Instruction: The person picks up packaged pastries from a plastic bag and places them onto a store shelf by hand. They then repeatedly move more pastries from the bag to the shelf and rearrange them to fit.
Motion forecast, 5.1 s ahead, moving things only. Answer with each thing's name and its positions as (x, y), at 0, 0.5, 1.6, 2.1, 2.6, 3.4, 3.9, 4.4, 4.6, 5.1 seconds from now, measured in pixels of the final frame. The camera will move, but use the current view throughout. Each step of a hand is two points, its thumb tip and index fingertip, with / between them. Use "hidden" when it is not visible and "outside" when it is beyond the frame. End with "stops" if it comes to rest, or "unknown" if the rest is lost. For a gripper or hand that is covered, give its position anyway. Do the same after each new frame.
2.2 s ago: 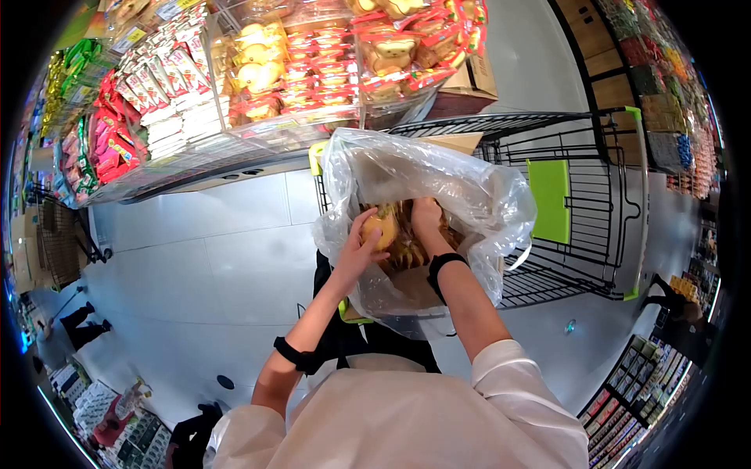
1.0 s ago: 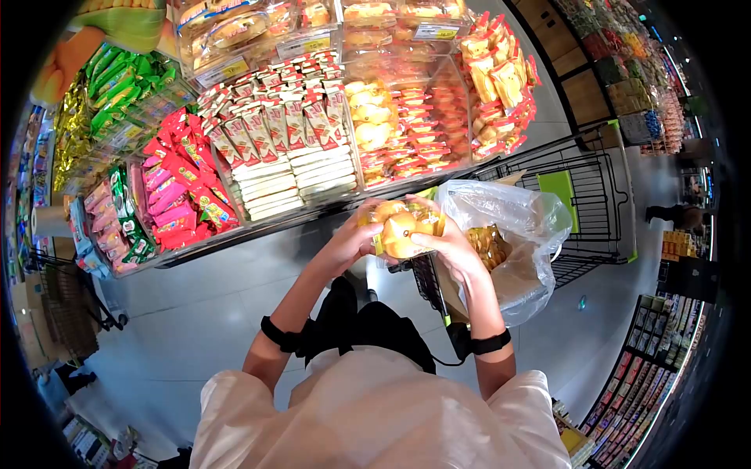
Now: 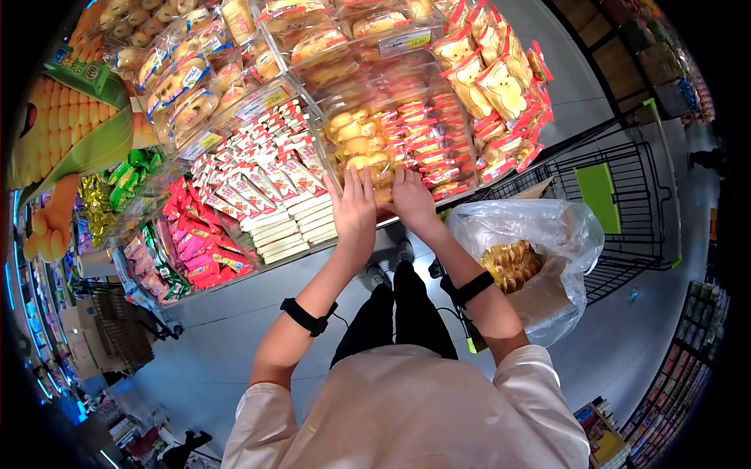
bunch of wrapped yellow pastries: (378, 182) (381, 199) stops
wrapped yellow pastry: hidden hidden hidden (521, 276) (437, 245) (340, 255) (388, 231) (393, 242) (401, 240) (391, 235)
left hand: (370, 200)/(365, 165) (365, 227)/(371, 209) (486, 269)/(483, 263) (510, 300)/(522, 264) (444, 273)/(438, 236) (336, 263)/(337, 242) (390, 239)/(391, 218) (393, 249)/(385, 224) (399, 247)/(392, 231) (392, 239)/(388, 225)
right hand: (379, 205)/(402, 167) (406, 195)/(428, 166) (484, 273)/(491, 264) (527, 270)/(538, 275) (466, 247)/(469, 231) (403, 209)/(398, 182) (389, 155)/(397, 148) (391, 143)/(404, 133) (369, 141)/(370, 127) (359, 130)/(363, 116)

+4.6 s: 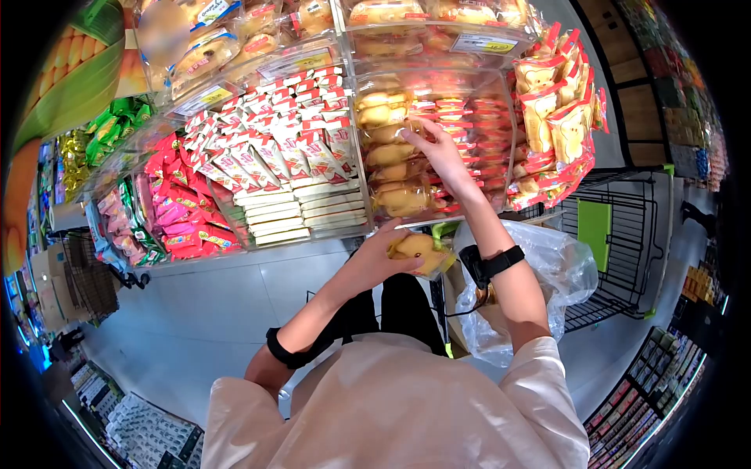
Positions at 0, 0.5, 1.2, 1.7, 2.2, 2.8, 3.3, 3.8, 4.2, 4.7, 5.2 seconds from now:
wrapped yellow pastry: (420, 253) (413, 248) (408, 247) (411, 257) (399, 264) (381, 268) (419, 194) (438, 195) (428, 197) (414, 217) hidden
wrapped yellow pastry: hidden hidden hidden hidden (409, 192) (419, 177) (452, 191) (452, 191) (452, 191) (438, 202) (451, 203)
left hand: (419, 262)/(411, 240) (415, 255)/(410, 234) (411, 260)/(406, 236) (411, 272)/(409, 250) (400, 277)/(396, 254) (383, 282)/(378, 257) (441, 208)/(424, 186) (464, 218)/(462, 191) (444, 219)/(452, 191) (416, 221)/(428, 206) (449, 221)/(461, 207)
right hand: (406, 134)/(407, 117) (396, 118)/(401, 101) (417, 212)/(420, 177) (418, 189)/(417, 183) (415, 207)/(421, 204) (401, 189)/(428, 170) (522, 207)/(516, 209) (532, 247)/(526, 249) (484, 220)/(501, 199) (460, 209)/(469, 202) (540, 265)/(539, 258)

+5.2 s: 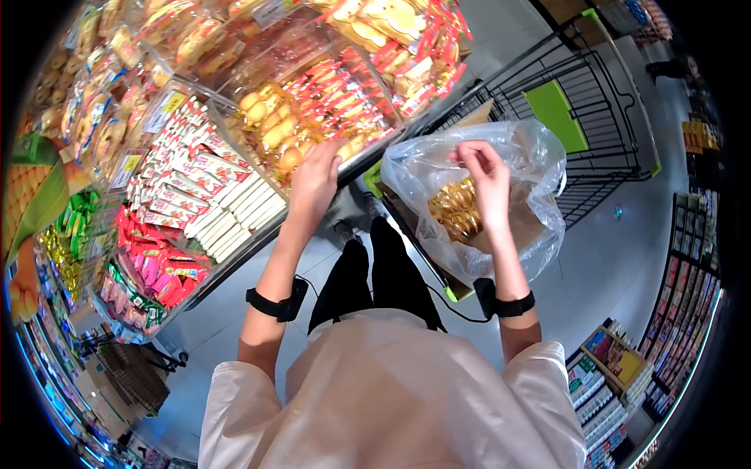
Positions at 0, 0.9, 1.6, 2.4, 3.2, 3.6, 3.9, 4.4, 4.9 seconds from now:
bunch of wrapped yellow pastries: hidden hidden (436, 196) (491, 222) (348, 171) (381, 192) (363, 117) (334, 118) (329, 120)
left hand: (340, 159)/(345, 141) (454, 198)/(455, 192) (441, 176)/(443, 171) (495, 247)/(520, 191) (294, 151)/(343, 151) (339, 159)/(377, 170) (319, 132)/(310, 118) (342, 160)/(340, 140) (311, 152)/(313, 141)
right hand: (460, 152)/(457, 147) (439, 194)/(442, 187) (440, 186)/(443, 174) (535, 210)/(506, 203) (345, 170)/(335, 135) (383, 188)/(376, 161) (352, 119)/(358, 75) (347, 117)/(328, 90) (350, 107)/(322, 91)

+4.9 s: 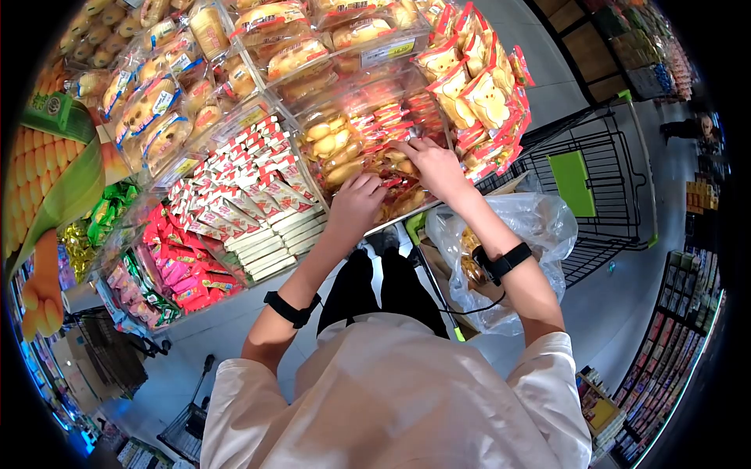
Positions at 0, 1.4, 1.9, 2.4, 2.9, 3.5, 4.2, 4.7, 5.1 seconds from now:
left hand: (379, 201)/(383, 192) (384, 195)/(380, 191) (379, 195)/(378, 193) (422, 235)/(427, 228) (505, 251)/(503, 249) (466, 236)/(471, 224) (484, 220)/(479, 221) (488, 221)/(480, 222) (497, 213)/(491, 217)
right hand: (421, 166)/(399, 144) (409, 181)/(423, 168) (397, 203)/(414, 183) (474, 257)/(481, 250) (515, 255)/(509, 258) (497, 230)/(494, 229) (513, 223)/(508, 221) (510, 229)/(504, 218) (506, 229)/(507, 224)

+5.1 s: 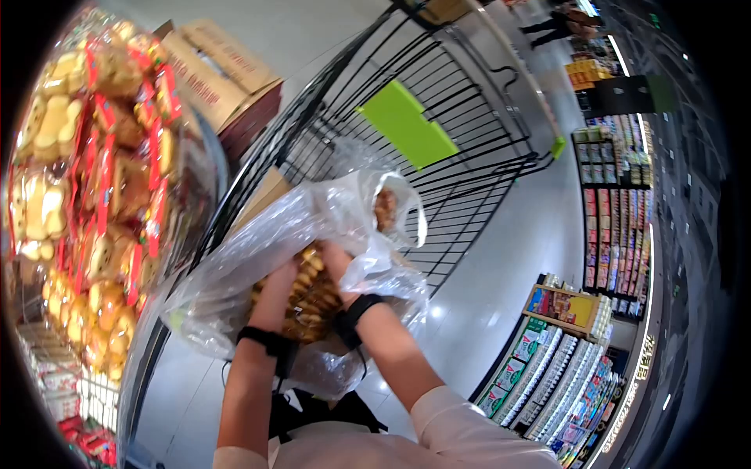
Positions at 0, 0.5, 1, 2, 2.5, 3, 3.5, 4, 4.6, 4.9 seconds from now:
wrapped yellow pastry: hidden hidden (306, 286) (239, 361) (99, 368) (98, 376) (84, 274) (94, 284) stops
wrapped yellow pastry: hidden hidden hidden (234, 375) (132, 397) (113, 405) (107, 378) (95, 361) (72, 340) (48, 269)
wrapped yellow pastry: hidden hidden hidden (239, 377) (145, 401) (125, 409) (122, 383) (113, 373) (93, 362) (98, 336)
left hand: (294, 232)/(296, 236) (293, 245)/(293, 249) (292, 294)/(287, 296) (206, 391)/(215, 341) (118, 428)/(109, 381) (105, 442)/(84, 380) (106, 417)/(74, 358) (79, 397)/(68, 342) (64, 383)/(66, 354) (82, 370)/(66, 338)
right hand: (320, 244)/(321, 234) (319, 246)/(317, 248) (317, 297)/(312, 293) (230, 408)/(230, 383) (87, 422)/(69, 355) (86, 407)/(73, 369) (73, 281)/(60, 273) (85, 300)/(72, 286) (53, 357)/(45, 339) (38, 280)/(29, 261)

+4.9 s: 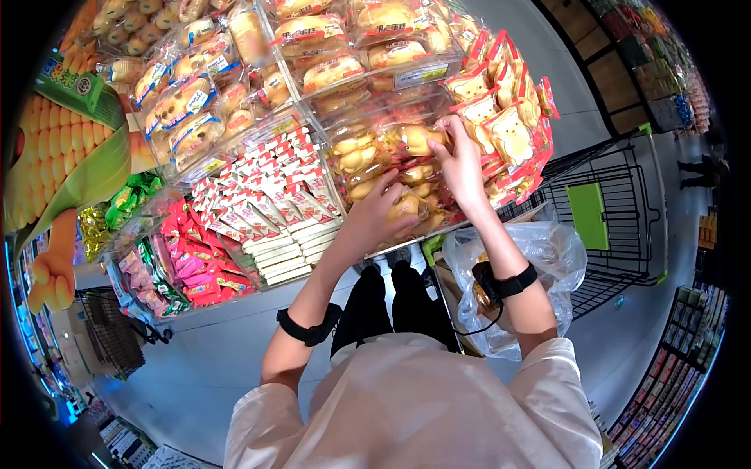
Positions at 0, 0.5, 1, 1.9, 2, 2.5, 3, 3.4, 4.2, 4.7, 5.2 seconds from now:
wrapped yellow pastry: (417, 141) (414, 160) (408, 170) stops
wrapped yellow pastry: (402, 210) (398, 203) (390, 188) (395, 148) (396, 148) (401, 152) stops
bunch of wrapped yellow pastries: hidden hidden hidden hidden hidden hidden hidden (477, 271) (471, 273) (517, 306) (478, 313)
left hand: (415, 219)/(401, 190) (414, 212)/(397, 183) (398, 207)/(387, 173) (378, 164)/(375, 155) (376, 166)/(371, 155) (398, 193)/(402, 186) (508, 293)/(506, 289) (473, 262)/(480, 255) (465, 268)/(476, 255) (512, 317)/(532, 298) (462, 318)/(491, 272)
right hand: (433, 143)/(442, 128) (409, 160)/(406, 149) (421, 149)/(422, 143) (407, 142)/(406, 135) (409, 142)/(407, 135) (422, 170)/(428, 150) (535, 303)/(532, 305) (482, 276)/(481, 275) (475, 269)/(477, 264) (538, 295)/(520, 293) (498, 299)/(475, 277)

